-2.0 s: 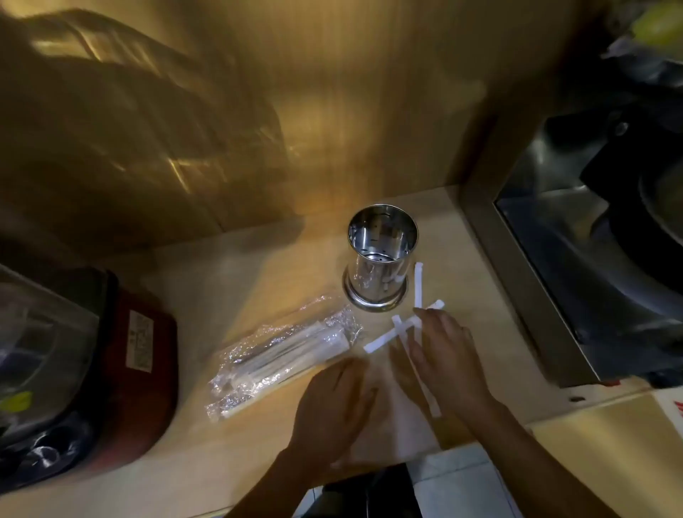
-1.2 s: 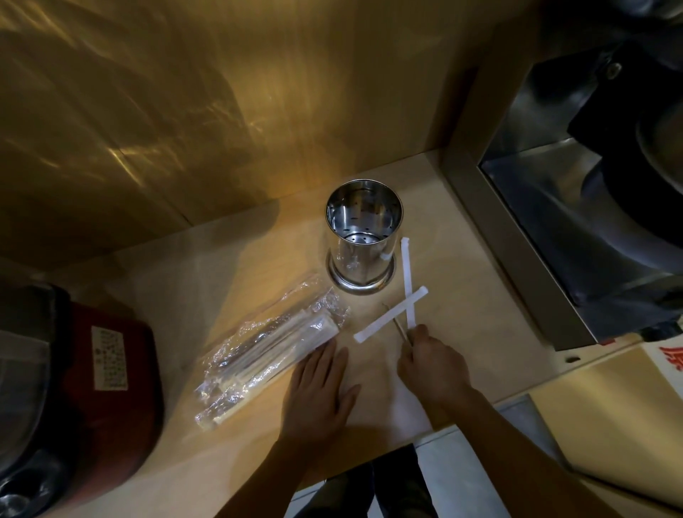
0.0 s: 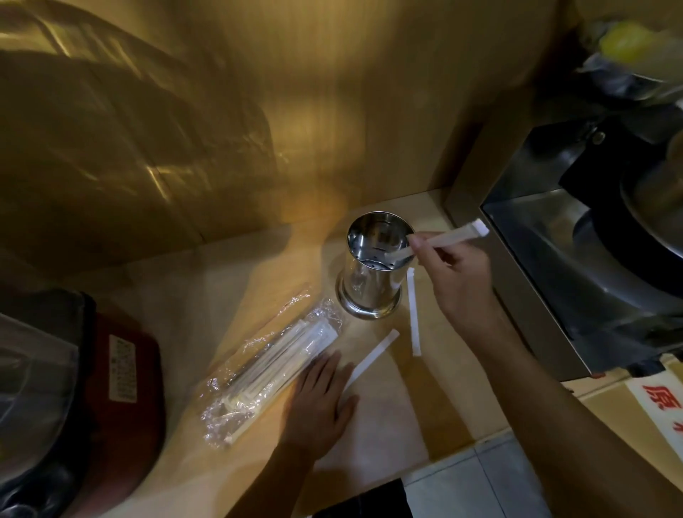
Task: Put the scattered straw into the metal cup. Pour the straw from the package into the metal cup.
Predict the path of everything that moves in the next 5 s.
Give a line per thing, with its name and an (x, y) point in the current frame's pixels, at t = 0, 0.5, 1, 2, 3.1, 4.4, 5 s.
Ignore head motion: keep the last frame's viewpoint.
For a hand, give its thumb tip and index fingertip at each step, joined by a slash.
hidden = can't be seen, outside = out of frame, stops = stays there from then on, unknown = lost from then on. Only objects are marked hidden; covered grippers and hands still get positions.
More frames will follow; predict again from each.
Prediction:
white paper-wrapped straw: (440, 241) (357, 244) (357, 244) (357, 244) (357, 244) hidden hidden
white paper-wrapped straw: (370, 359) (370, 359) (370, 359) (430, 315) (452, 176) hidden hidden
white paper-wrapped straw: (413, 312) (413, 312) (413, 312) (413, 312) (451, 180) hidden hidden
bundle of white wrapped straws: (275, 372) (275, 372) (275, 372) (275, 372) (275, 372) (287, 359) (282, 372)
clear plastic packaging bag: (270, 365) (270, 365) (270, 365) (270, 365) (270, 365) (274, 357) (282, 356)
left hand: (353, 397)/(350, 373) (355, 398)/(351, 374) (354, 397)/(352, 371) (354, 400)/(344, 370) (356, 400)/(345, 373) (282, 366)/(284, 351) (262, 395)/(255, 362)
right hand: (413, 240)/(403, 240) (392, 246)/(387, 243) (379, 377)/(361, 352) (421, 317)/(428, 325) (413, 186)/(407, 192) (282, 298)/(280, 299) (311, 386)/(293, 359)

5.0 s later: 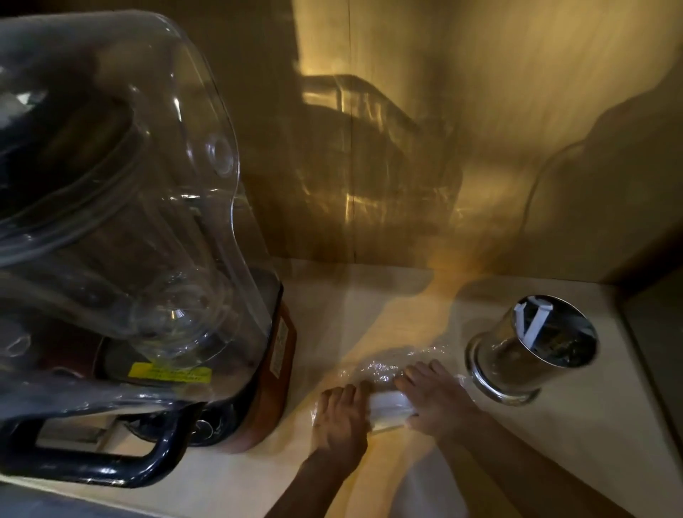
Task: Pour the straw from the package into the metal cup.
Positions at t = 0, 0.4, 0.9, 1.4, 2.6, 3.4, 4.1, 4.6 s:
bundle of white wrapped straws: (382, 407) (385, 414) (388, 411) (393, 431) (407, 469) (430, 451) (432, 442) (432, 412)
clear plastic packaging bag: (384, 390) (396, 385) (400, 381) (402, 385) (397, 404) (387, 402) (411, 370) (397, 348)
left hand: (367, 422)/(370, 387) (395, 450)/(375, 425) (362, 432)/(373, 407) (374, 443)/(373, 395) (366, 482)/(379, 443) (479, 376)/(509, 346) (419, 290)/(422, 298) (409, 239)/(410, 242)
right hand: (416, 438)/(405, 402) (400, 445)/(407, 428) (423, 444)/(405, 412) (417, 441)/(405, 393) (453, 412)/(455, 409) (452, 354)/(443, 356) (489, 391)/(489, 401) (511, 385)/(511, 394)

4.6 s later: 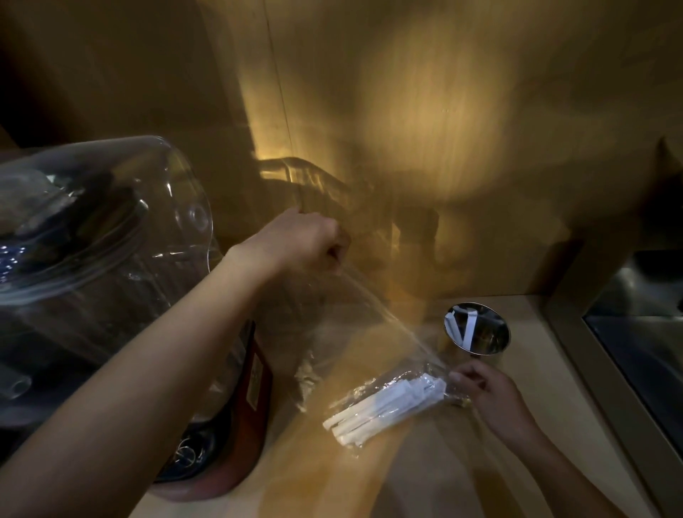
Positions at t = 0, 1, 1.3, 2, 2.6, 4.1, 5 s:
bundle of white wrapped straws: (386, 408) (457, 394) (475, 395) (492, 392) (478, 395) (433, 402) (437, 398)
clear plastic packaging bag: (352, 358) (376, 349) (384, 344) (404, 355) (393, 363) (415, 358) (410, 351)
left hand: (341, 262)/(342, 264) (306, 271)/(310, 276) (314, 270)/(318, 273) (329, 290)/(326, 291) (329, 311)/(335, 310) (358, 300)/(357, 301) (451, 314)/(446, 314)
right hand: (452, 378)/(450, 384) (488, 344)/(490, 348) (510, 337)/(512, 339) (524, 340)/(526, 334) (506, 343)/(508, 343) (544, 355)/(544, 356) (536, 370)/(546, 356)

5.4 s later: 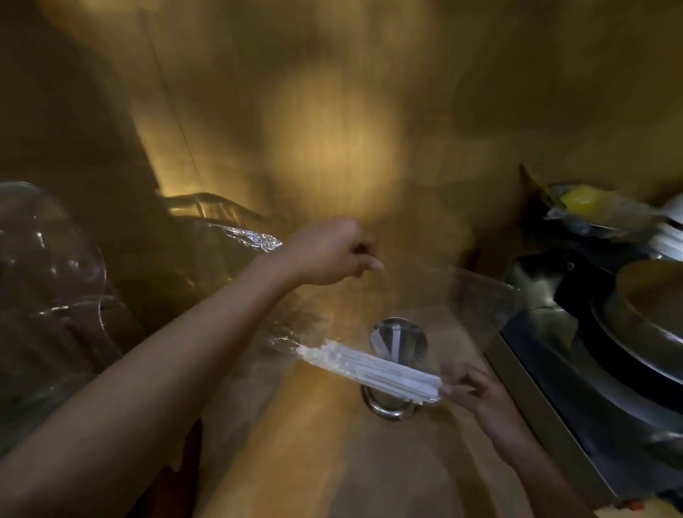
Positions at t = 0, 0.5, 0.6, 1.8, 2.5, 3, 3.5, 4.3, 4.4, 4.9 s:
bundle of white wrapped straws: (372, 373) (430, 353) (445, 350) (583, 362) (505, 334) (429, 344) (422, 340) (390, 333) (390, 331) (399, 344)
clear plastic packaging bag: (368, 310) (397, 288) (407, 284) (569, 286) (483, 269) (441, 273) (423, 266) (356, 272) (351, 269) (367, 240)
left hand: (380, 265)/(373, 270) (412, 220)/(401, 227) (425, 211)/(414, 219) (483, 208)/(481, 213) (394, 221)/(395, 225) (367, 235)/(367, 239) (353, 245)/(354, 246) (284, 285)/(288, 289) (280, 288)/(286, 291) (288, 272)/(289, 271)
right hand: (440, 390)/(442, 382) (502, 359)/(500, 351) (523, 364)/(523, 352) outside (654, 318)/(655, 316) (609, 305)/(615, 294) (511, 334)/(508, 311) (424, 254)/(421, 255) (418, 251)/(417, 253) (440, 236)/(437, 235)

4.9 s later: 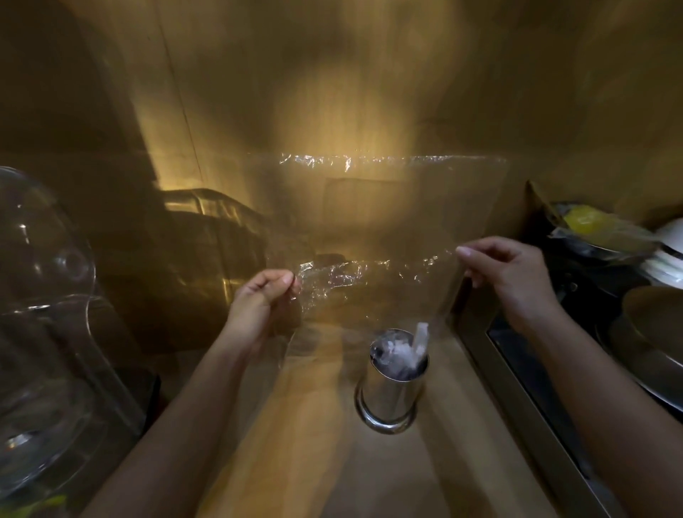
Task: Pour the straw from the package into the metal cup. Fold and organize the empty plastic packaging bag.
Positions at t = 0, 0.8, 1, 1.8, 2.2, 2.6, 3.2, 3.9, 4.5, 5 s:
clear plastic packaging bag: (379, 251) (377, 221) (380, 222) (345, 228) (331, 249) (348, 316) (349, 296) (352, 292) (334, 309) (320, 293)
left hand: (291, 279)/(294, 278) (281, 237)/(282, 235) (287, 237)/(289, 237) (246, 236)/(251, 249) (221, 256)/(241, 249) (224, 253)/(237, 238) (267, 291)/(260, 299) (265, 289)/(265, 286) (294, 277)/(301, 277) (292, 300)/(283, 284)
right hand: (457, 252)/(453, 251) (464, 241)/(460, 239) (467, 235)/(462, 238) (431, 230)/(429, 227) (428, 247)/(418, 240) (431, 253)/(430, 256) (430, 269)/(415, 274) (425, 284)/(431, 265) (365, 292)/(370, 289) (371, 266)/(371, 259)

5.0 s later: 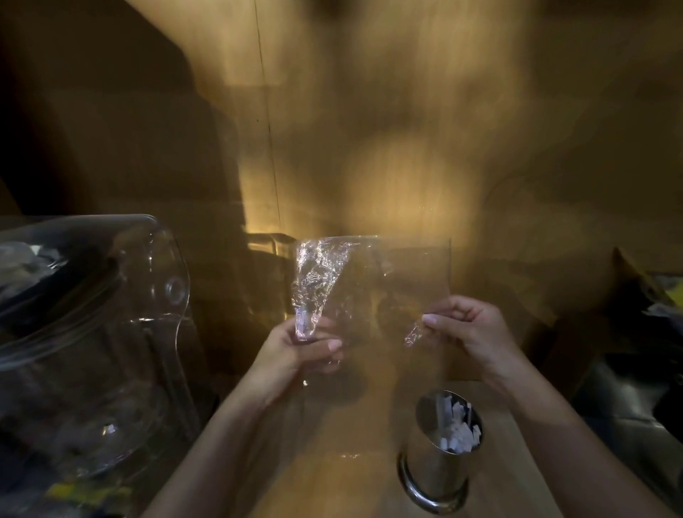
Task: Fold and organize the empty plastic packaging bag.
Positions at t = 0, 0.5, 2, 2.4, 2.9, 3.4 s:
clear plastic packaging bag: (369, 342) (365, 357) (385, 415) (357, 405) (342, 405) (335, 464)
left hand: (342, 345)/(335, 328) (328, 348)/(320, 349) (361, 418)/(352, 363) (356, 379)/(351, 382) (324, 382)/(321, 382) (317, 477)/(309, 448)
right hand: (422, 322)/(423, 315) (421, 348)/(418, 349) (397, 378)/(369, 342) (380, 354)/(379, 299) (374, 406)/(389, 369) (355, 482)/(359, 450)

